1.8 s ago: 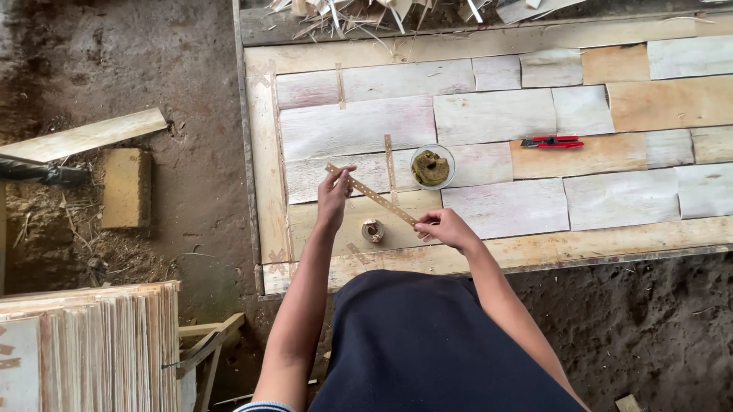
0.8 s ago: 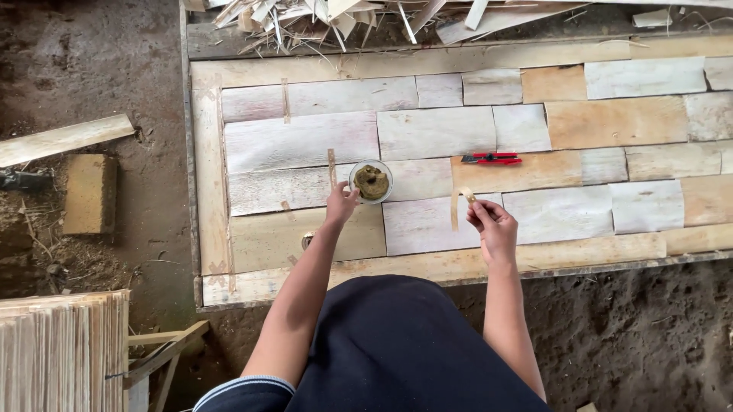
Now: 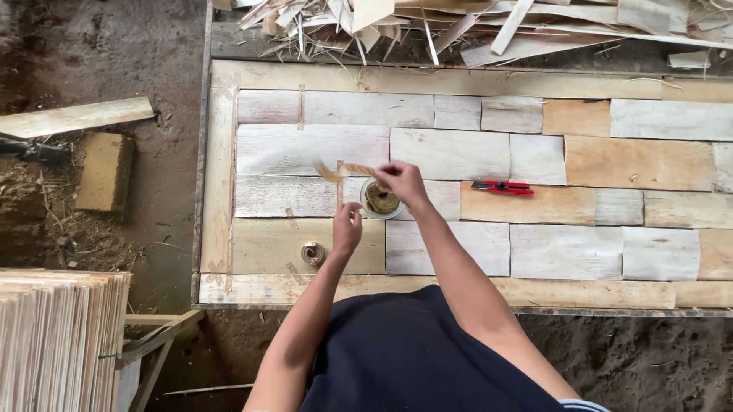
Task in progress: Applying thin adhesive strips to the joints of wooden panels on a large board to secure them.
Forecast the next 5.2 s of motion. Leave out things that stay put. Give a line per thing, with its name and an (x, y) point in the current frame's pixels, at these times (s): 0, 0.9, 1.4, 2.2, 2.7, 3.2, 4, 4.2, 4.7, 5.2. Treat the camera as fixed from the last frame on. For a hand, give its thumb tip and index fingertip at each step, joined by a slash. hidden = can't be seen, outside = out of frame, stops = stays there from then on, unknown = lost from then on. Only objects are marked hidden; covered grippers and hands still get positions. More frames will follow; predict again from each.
perforated brown tape strip: (341, 171) (351, 182) (350, 180) (353, 177) (354, 177) (360, 176) (384, 197) (390, 199) (406, 178) (424, 182)
clear bowl with sponge: (381, 198) (381, 198) (381, 198) (381, 198) (381, 198) (381, 198) (381, 198) (381, 198) (377, 193) (323, 187)
left hand: (358, 211)/(363, 207) (380, 227)/(383, 193) (379, 226)/(379, 192) (394, 224)/(388, 185) (389, 228)/(388, 188) (383, 225)/(383, 189) (379, 223)/(380, 183) (377, 222)/(380, 184) (372, 219)/(389, 204) (333, 207)/(336, 208)
right hand: (374, 172)/(377, 169) (388, 198)/(387, 196) (387, 200)/(388, 203) (393, 200)/(387, 202) (392, 201)/(385, 205) (396, 204)/(392, 206) (406, 203)/(405, 203) (408, 201)/(407, 202) (441, 176)/(437, 177) (441, 174)/(431, 187)

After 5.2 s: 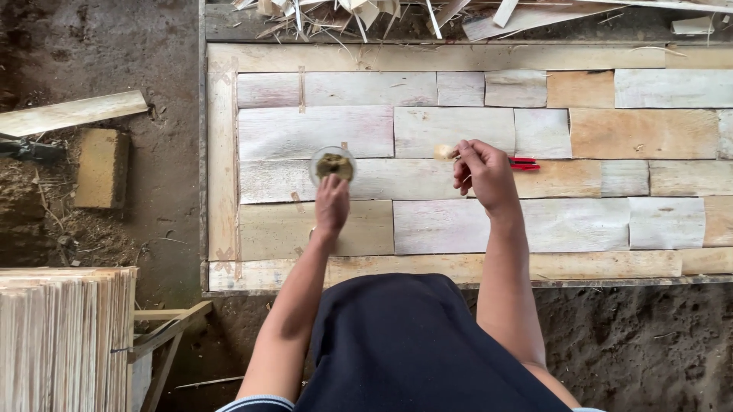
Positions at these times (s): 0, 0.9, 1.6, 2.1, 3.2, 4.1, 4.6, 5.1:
perforated brown tape strip: (443, 152) (371, 202) (372, 193) (353, 184) (332, 209) (369, 196) (393, 152) (393, 135)
clear bowl with sponge: (333, 168) (303, 176) stops
left hand: (344, 188)/(347, 189) (377, 194)/(377, 188) (375, 191)/(368, 167) (353, 184)/(333, 163) (329, 209)/(333, 193) (360, 210)/(362, 186) (380, 209)/(373, 179) (393, 182)/(385, 173)
right hand: (461, 143)/(451, 157) (374, 180)/(383, 202) (376, 177)/(387, 193) (364, 189)/(367, 182) (339, 214)/(339, 209) (371, 200)/(373, 193) (405, 102)/(405, 98) (395, 86)/(395, 86)

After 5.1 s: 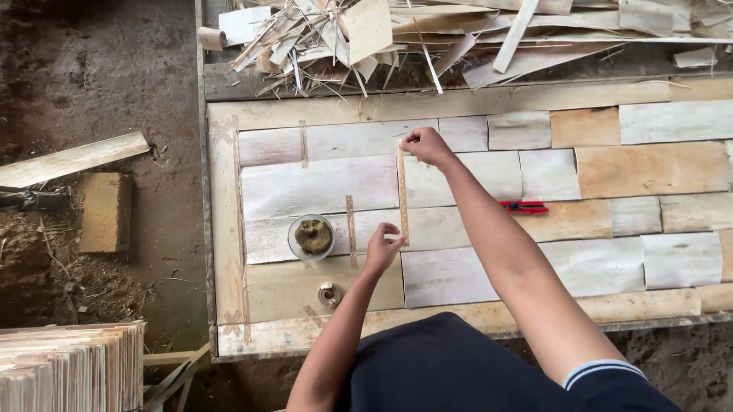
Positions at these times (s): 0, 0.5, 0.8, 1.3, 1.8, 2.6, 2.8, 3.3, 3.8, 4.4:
left hand: (404, 238)/(396, 228) (401, 224)/(394, 220) stops

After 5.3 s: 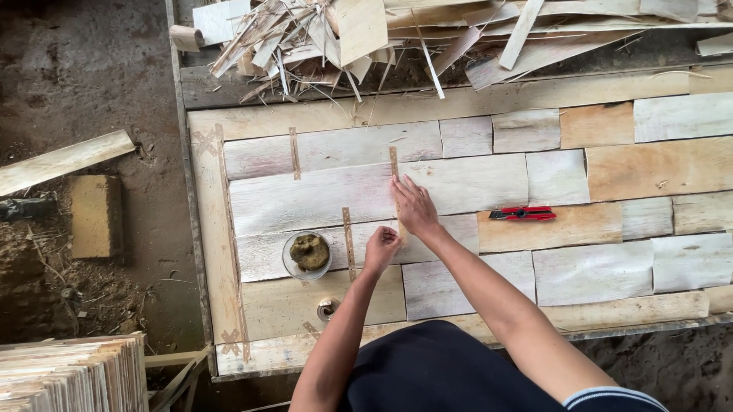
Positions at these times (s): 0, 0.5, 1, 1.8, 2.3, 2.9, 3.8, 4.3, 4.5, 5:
left hand: (403, 239)/(396, 233) (402, 240)/(396, 234) (402, 240)/(396, 234) (404, 242)/(397, 236) (402, 243)/(396, 239) (397, 242)/(392, 239) (390, 245)/(387, 241) (392, 250)/(387, 247) (397, 259)/(396, 255) (391, 270)/(398, 241)
right hand: (399, 198)/(390, 183) (403, 178)/(392, 160) (409, 220)/(393, 199) (413, 233)/(394, 211) (410, 230)/(394, 204) (413, 225)/(395, 204) (419, 259)/(395, 236) (421, 267)/(396, 244) (426, 248)/(407, 228) (423, 268)/(398, 255)

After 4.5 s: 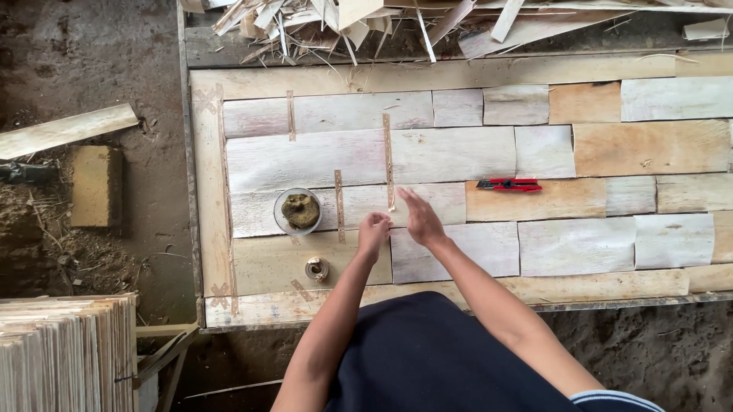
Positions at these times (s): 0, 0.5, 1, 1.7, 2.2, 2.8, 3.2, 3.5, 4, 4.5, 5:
left hand: (387, 221)/(386, 217) (381, 229)/(389, 201) (385, 228)/(392, 211) (387, 222)/(396, 209) (384, 226)/(395, 208) (383, 224)/(395, 208) (385, 221)/(395, 206) (385, 221)/(394, 207) (373, 220)/(393, 202) (376, 218)/(392, 202) (386, 228)/(393, 210)
right hand: (415, 206)/(397, 187) (412, 228)/(389, 214) (387, 207)/(384, 188) (378, 135)/(385, 116) (382, 127)/(386, 107) (377, 102)/(386, 81) (384, 104)/(393, 80) (360, 111)/(357, 94) (342, 94)/(348, 69) (374, 102)/(373, 81) (435, 141)/(441, 127)

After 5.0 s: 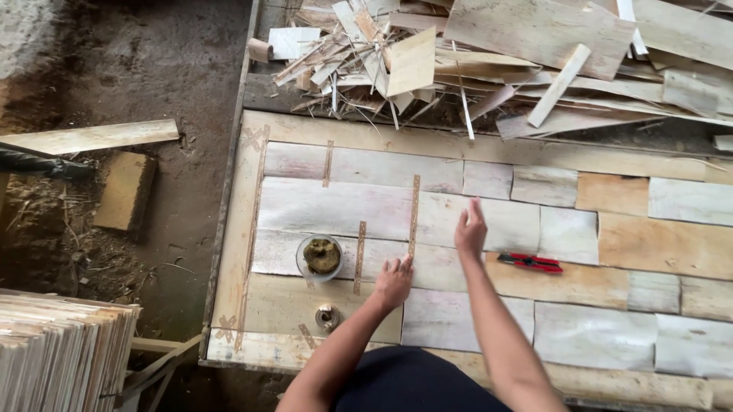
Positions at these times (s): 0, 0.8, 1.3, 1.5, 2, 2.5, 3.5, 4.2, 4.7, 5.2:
small brown tape roll: (326, 317) (326, 317) (326, 317) (330, 315) (353, 319) (359, 340) stops
left hand: (404, 285)/(413, 268) (354, 318)/(349, 311) (308, 335)/(322, 310) (312, 332)/(332, 309) (355, 341)/(351, 315) (357, 366)/(359, 329) (369, 362)/(361, 326) (369, 357)/(365, 326) (371, 351)/(371, 330) (371, 356)/(375, 340)
right hand: (465, 209)/(472, 197) (413, 290)/(417, 305) (397, 317)/(393, 324) (386, 334)/(386, 329) (364, 352)/(362, 320) (364, 358)/(358, 335) (367, 363)/(368, 353) (372, 361)/(371, 349) (370, 363)/(371, 351) (371, 363)/(373, 344)

